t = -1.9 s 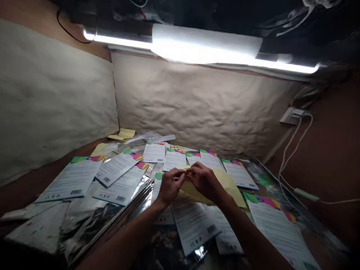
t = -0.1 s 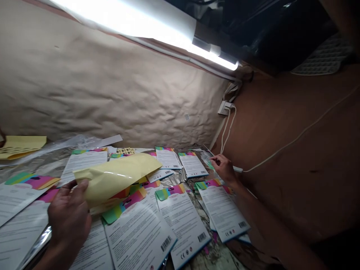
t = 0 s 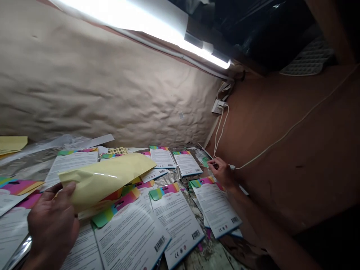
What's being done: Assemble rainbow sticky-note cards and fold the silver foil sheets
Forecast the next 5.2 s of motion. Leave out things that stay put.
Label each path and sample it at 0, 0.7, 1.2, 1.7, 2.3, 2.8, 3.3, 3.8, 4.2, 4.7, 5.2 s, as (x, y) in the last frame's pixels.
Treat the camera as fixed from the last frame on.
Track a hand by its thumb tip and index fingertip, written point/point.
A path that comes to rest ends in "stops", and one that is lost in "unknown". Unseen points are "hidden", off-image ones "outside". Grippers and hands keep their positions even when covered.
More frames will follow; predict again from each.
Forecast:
glossy yellow sticker backing sheet: (106, 181) (111, 182) (111, 182) (111, 182) (116, 183) (119, 184) (129, 187) (139, 189) (132, 193) (133, 197) (135, 198)
rainbow-topped sticky-note card: (215, 205) (215, 205) (215, 205) (215, 205) (217, 221) (202, 154) (196, 158) stops
rainbow-topped sticky-note card: (227, 212) (227, 212) (227, 212) (227, 212) (227, 212) (227, 212) (219, 219) (217, 221) (215, 223) stops
left hand: (82, 183)/(75, 177) (86, 183)/(77, 176) (86, 182)/(79, 179) (87, 182)/(80, 180) (86, 182)/(82, 173) (90, 180)/(86, 178) (108, 189)/(106, 180) (123, 194)/(127, 189) (121, 195)/(125, 191) (126, 198)/(129, 189) (127, 198)/(129, 193)
right hand: (210, 163)/(208, 164) (209, 185)/(208, 187) (208, 186)/(206, 188) (208, 192)/(205, 190) (211, 227)/(204, 198) (205, 159)/(199, 148) (210, 204)/(210, 189) (161, 176)/(163, 158) (136, 179)/(134, 177) (130, 200)/(121, 196) (130, 203)/(122, 197)

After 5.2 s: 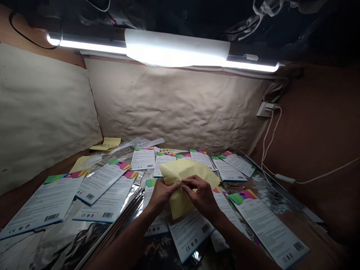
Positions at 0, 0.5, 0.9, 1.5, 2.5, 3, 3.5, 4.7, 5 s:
glossy yellow sticker backing sheet: (187, 184) (189, 180) (186, 180) (184, 180) (184, 180) hidden hidden (166, 172) (176, 179)
rainbow-topped sticky-note card: (201, 157) (201, 157) (201, 157) (201, 157) (201, 157) (201, 157) (201, 160) (243, 204) (240, 203)
right hand: (184, 186)/(179, 181) (192, 177)/(190, 179) (252, 189)/(251, 193) (252, 198)/(251, 201) (247, 202)/(247, 203) (242, 195)/(241, 197) (195, 170)/(197, 163) (261, 227)/(245, 215) (236, 220)/(229, 212)

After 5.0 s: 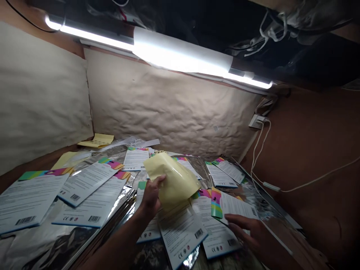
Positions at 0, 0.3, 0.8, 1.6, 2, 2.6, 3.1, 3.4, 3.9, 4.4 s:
glossy yellow sticker backing sheet: (172, 181) (179, 184) (187, 191) (178, 191) (175, 183) (171, 174) (165, 166) (163, 172) (162, 172) (157, 169)
rainbow-topped sticky-note card: (233, 208) (241, 212) (241, 212) (241, 212) (241, 212) (241, 212) (241, 212) (241, 212) (241, 212) (236, 209)
left hand: (166, 174)/(164, 170) (174, 181)/(173, 174) (181, 194)/(183, 185) (186, 190)/(182, 183) (186, 190)/(184, 186) (188, 197)/(187, 197) (180, 185)/(175, 183) (175, 181)/(171, 181) (175, 181)/(171, 180) (169, 176)/(164, 176)
right hand: (228, 225)/(221, 217) (199, 185)/(195, 181) (202, 185)/(199, 173) (195, 190)/(190, 185) (189, 195)/(186, 189) (193, 193)/(188, 191) (228, 196)/(223, 195) (225, 200)/(221, 199) (223, 202)/(220, 203) (222, 210)/(217, 203)

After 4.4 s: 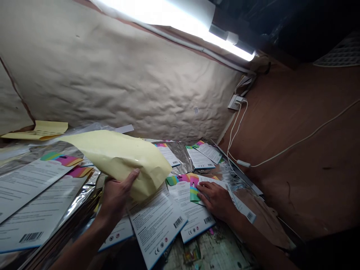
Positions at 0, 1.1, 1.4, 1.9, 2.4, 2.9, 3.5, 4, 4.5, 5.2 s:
glossy yellow sticker backing sheet: (124, 161) (139, 171) (145, 173) (147, 176) (123, 178) (113, 167) (110, 169) (115, 163) (92, 163) (76, 166)
rainbow-topped sticky-note card: (212, 194) (222, 195) stops
right hand: (201, 193)/(196, 186) (176, 169)/(168, 172) (166, 169)/(163, 166) (175, 165)/(179, 156) (141, 165)/(134, 165) (137, 167)/(131, 165) (137, 170)/(130, 169) (143, 163)/(138, 165) (164, 141)/(165, 143) (159, 147)/(159, 147)

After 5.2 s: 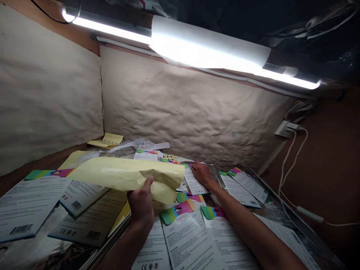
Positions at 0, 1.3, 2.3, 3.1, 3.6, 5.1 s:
glossy yellow sticker backing sheet: (132, 177) (119, 174) hidden (195, 204) (198, 197) (182, 200)
left hand: (152, 175)/(147, 177) (132, 169)/(128, 169) unknown

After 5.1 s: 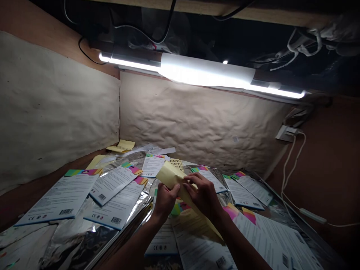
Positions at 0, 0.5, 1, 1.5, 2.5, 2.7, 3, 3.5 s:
glossy yellow sticker backing sheet: (186, 194) (185, 186) (181, 184) (177, 182) (166, 176) (164, 175) (158, 173) (187, 178)
rainbow-topped sticky-note card: (253, 241) (253, 241) (253, 241) (253, 241) (252, 265) (263, 257) (251, 177) (258, 192)
right hand: (185, 183)/(182, 180) (228, 190)/(224, 192) (241, 221)/(235, 221) (235, 227)/(231, 227) outside/(234, 246) outside/(240, 239) (252, 184)/(245, 173) (209, 177)/(206, 174)

